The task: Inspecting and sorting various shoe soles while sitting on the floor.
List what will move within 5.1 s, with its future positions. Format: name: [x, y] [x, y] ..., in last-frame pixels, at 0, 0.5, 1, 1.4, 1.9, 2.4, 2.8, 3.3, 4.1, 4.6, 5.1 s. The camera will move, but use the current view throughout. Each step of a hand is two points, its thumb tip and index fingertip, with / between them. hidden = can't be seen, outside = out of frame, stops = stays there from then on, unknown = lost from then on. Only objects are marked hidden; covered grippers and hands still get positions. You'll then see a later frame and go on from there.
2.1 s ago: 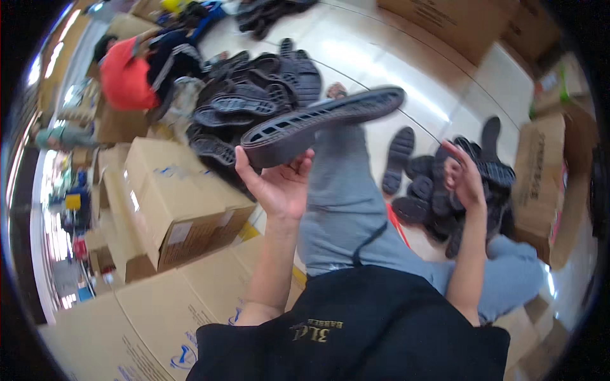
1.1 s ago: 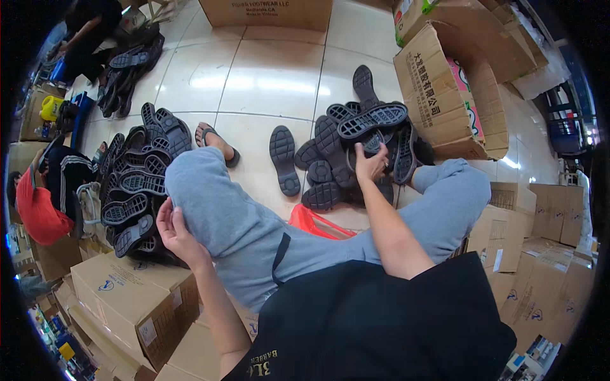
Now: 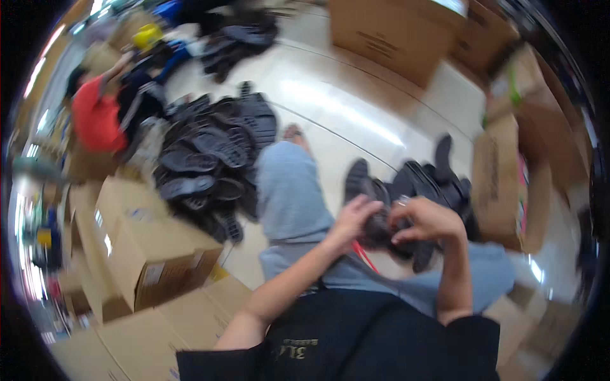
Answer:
black rubber shoe sole: [383, 221] [394, 222] [366, 200] [363, 192] [377, 207] [208, 145] [215, 159] [215, 159] [215, 159] [215, 159] hidden
black rubber shoe sole: hidden [433, 185] [433, 185] hidden hidden hidden [425, 182] [430, 183] [422, 193] [365, 173] [313, 155]
left hand: [373, 206]/[374, 199] [381, 273]/[381, 226] [336, 201]/[340, 177] [326, 215]/[329, 180] [355, 258]/[353, 203] [192, 190]/[200, 168] [222, 184]/[227, 181] [289, 198]/[272, 178] [391, 251]/[401, 204] [318, 162]/[351, 164] [257, 176]/[287, 159]
right hand: [400, 239]/[394, 223] [415, 164]/[404, 163] [398, 180]/[389, 198] [411, 172]/[399, 165] [423, 164]/[415, 148] [430, 176]/[425, 175] [415, 209]/[428, 198] [436, 197]/[439, 194] [467, 160]/[466, 158] [410, 175]/[403, 172] [428, 168]/[422, 169]

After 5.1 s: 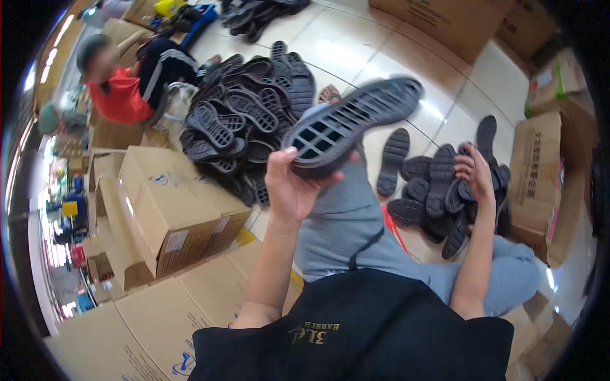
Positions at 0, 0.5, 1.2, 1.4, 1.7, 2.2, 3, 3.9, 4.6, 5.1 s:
black rubber shoe sole: [351, 122] [266, 107] [266, 107] [266, 107] [266, 107] [266, 107] [266, 107] hidden hidden hidden
black rubber shoe sole: [488, 179] [481, 180] [492, 189] [546, 202] [533, 205] [467, 192] [391, 162] [269, 132] stops
black rubber shoe sole: hidden hidden hidden hidden hidden [480, 200] hidden [471, 194] [468, 156] [453, 208]
left hand: [284, 144]/[320, 124] [272, 141]/[266, 132] [339, 169]/[319, 136] [408, 192]/[429, 149] [430, 185]/[458, 137] [418, 232]/[418, 197] [309, 143]/[364, 152] [278, 148]/[280, 137] [399, 168]/[398, 122] [434, 247]/[446, 209]
right hand: [470, 148]/[462, 147] [447, 198]/[457, 191] [497, 160]/[497, 158] [529, 182]/[527, 170] [541, 178]/[532, 157] [495, 135]/[474, 127] [441, 144]/[435, 155] [445, 195]/[445, 201] [495, 157]/[500, 143] [483, 144]/[471, 141]

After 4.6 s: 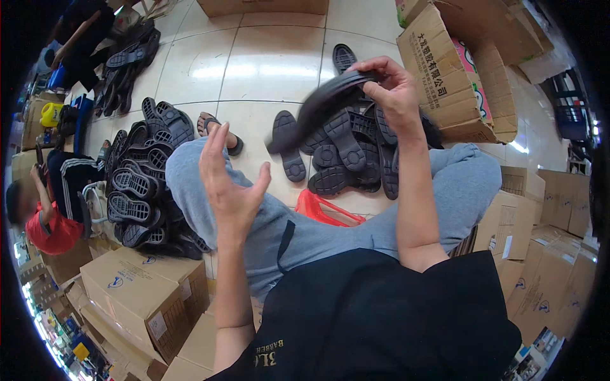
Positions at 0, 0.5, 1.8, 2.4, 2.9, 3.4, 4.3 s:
black rubber shoe sole: [319, 108] [344, 163] hidden hidden hidden hidden hidden
black rubber shoe sole: [407, 134] [407, 134] [400, 122] [395, 119] [312, 153] [318, 160] [126, 162]
left hand: [260, 163]/[226, 127] [338, 216]/[331, 171] [164, 216]/[170, 208] [177, 182]/[161, 172] [305, 214]/[299, 157] [324, 229]/[302, 160] [128, 213]/[140, 179]
right hand: [359, 86]/[357, 69] [352, 81]/[339, 85] [385, 141]/[407, 136] [413, 113]/[412, 94] [337, 110]/[325, 81] [329, 103]/[322, 93] [366, 95]/[358, 98]

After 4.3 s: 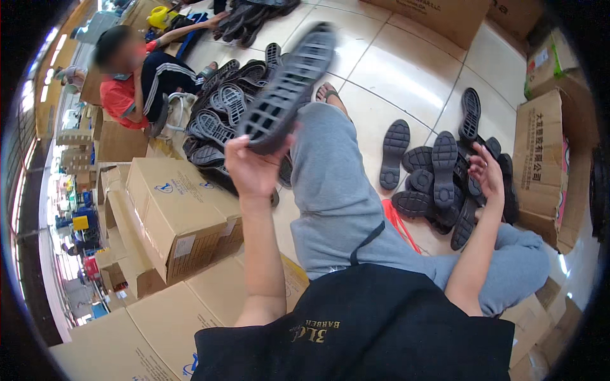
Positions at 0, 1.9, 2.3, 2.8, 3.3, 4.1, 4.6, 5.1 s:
black rubber shoe sole: [444, 170] [432, 177] [408, 162] [312, 107] [208, 116] [208, 116] hidden hidden
black rubber shoe sole: hidden hidden hidden hidden [469, 165] [490, 172] [414, 177] [429, 181]
left hand: [241, 136]/[267, 111] [416, 243]/[416, 189] [395, 163]/[402, 140] [249, 164]/[277, 129] [211, 163]/[218, 161] [300, 151]/[285, 137] [400, 210]/[407, 163] [420, 244]/[428, 173]
right hand: [484, 147]/[474, 145] [471, 121]/[458, 108] [446, 142]/[434, 141] [470, 139]/[457, 138] [463, 184]/[468, 189] [471, 199]/[474, 199] [452, 156]/[438, 135] [458, 134]/[452, 125]

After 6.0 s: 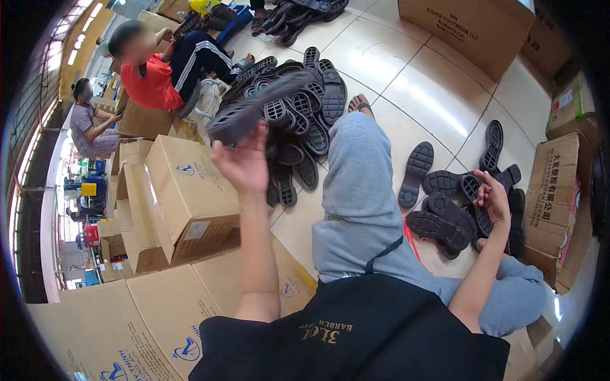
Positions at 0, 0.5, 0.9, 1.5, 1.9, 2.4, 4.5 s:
black rubber shoe sole: [437, 229] [429, 222] [430, 228] [449, 147] [464, 200] [434, 176] hidden
black rubber shoe sole: [450, 212] [450, 212] [450, 212] [450, 212] [450, 212] [450, 212] [443, 188]
left hand: [216, 142]/[232, 122] [278, 158]/[283, 156] [328, 148]/[322, 135] [452, 222]/[435, 166] [431, 262]/[435, 203] [379, 139]/[415, 146] [365, 167]/[364, 147]
right hand: [487, 172]/[475, 173] [441, 229]/[451, 218] [448, 235]/[451, 229] [451, 191]/[454, 192] [488, 146]/[478, 134] [466, 172]/[460, 184] [473, 197]/[478, 201]

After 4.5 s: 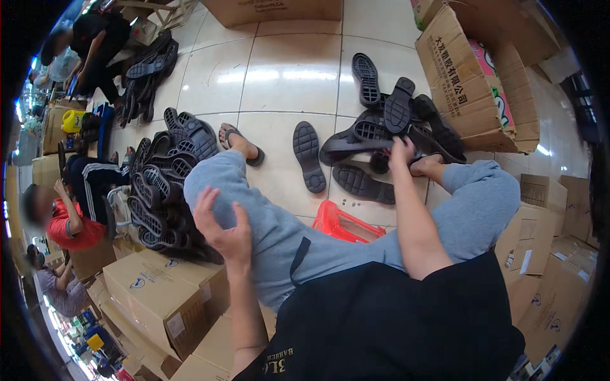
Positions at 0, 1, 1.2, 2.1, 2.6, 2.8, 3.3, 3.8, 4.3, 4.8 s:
black rubber shoe sole: [360, 148] [321, 172] [290, 167] [173, 243] stops
black rubber shoe sole: [364, 185] [364, 185] [364, 185] [389, 181] [374, 182] [368, 191] [334, 153] [330, 188] [277, 178] [134, 210]
left hand: [234, 205]/[218, 192] [268, 192]/[300, 173] [215, 189]/[261, 177] [214, 236]/[218, 233] [221, 224]/[215, 218] [206, 226]/[200, 222] [326, 201]/[282, 164] [340, 243]/[323, 194] [197, 195]/[253, 175] [143, 248]/[142, 219]
right hand: [394, 137]/[403, 136] [349, 127]/[365, 153] [345, 128]/[359, 152] [400, 179]/[408, 168] [376, 192]/[384, 169] [363, 188]/[371, 169] [331, 123]/[339, 100] [336, 101]/[330, 93] [342, 128]/[343, 146] [381, 106]/[371, 115]

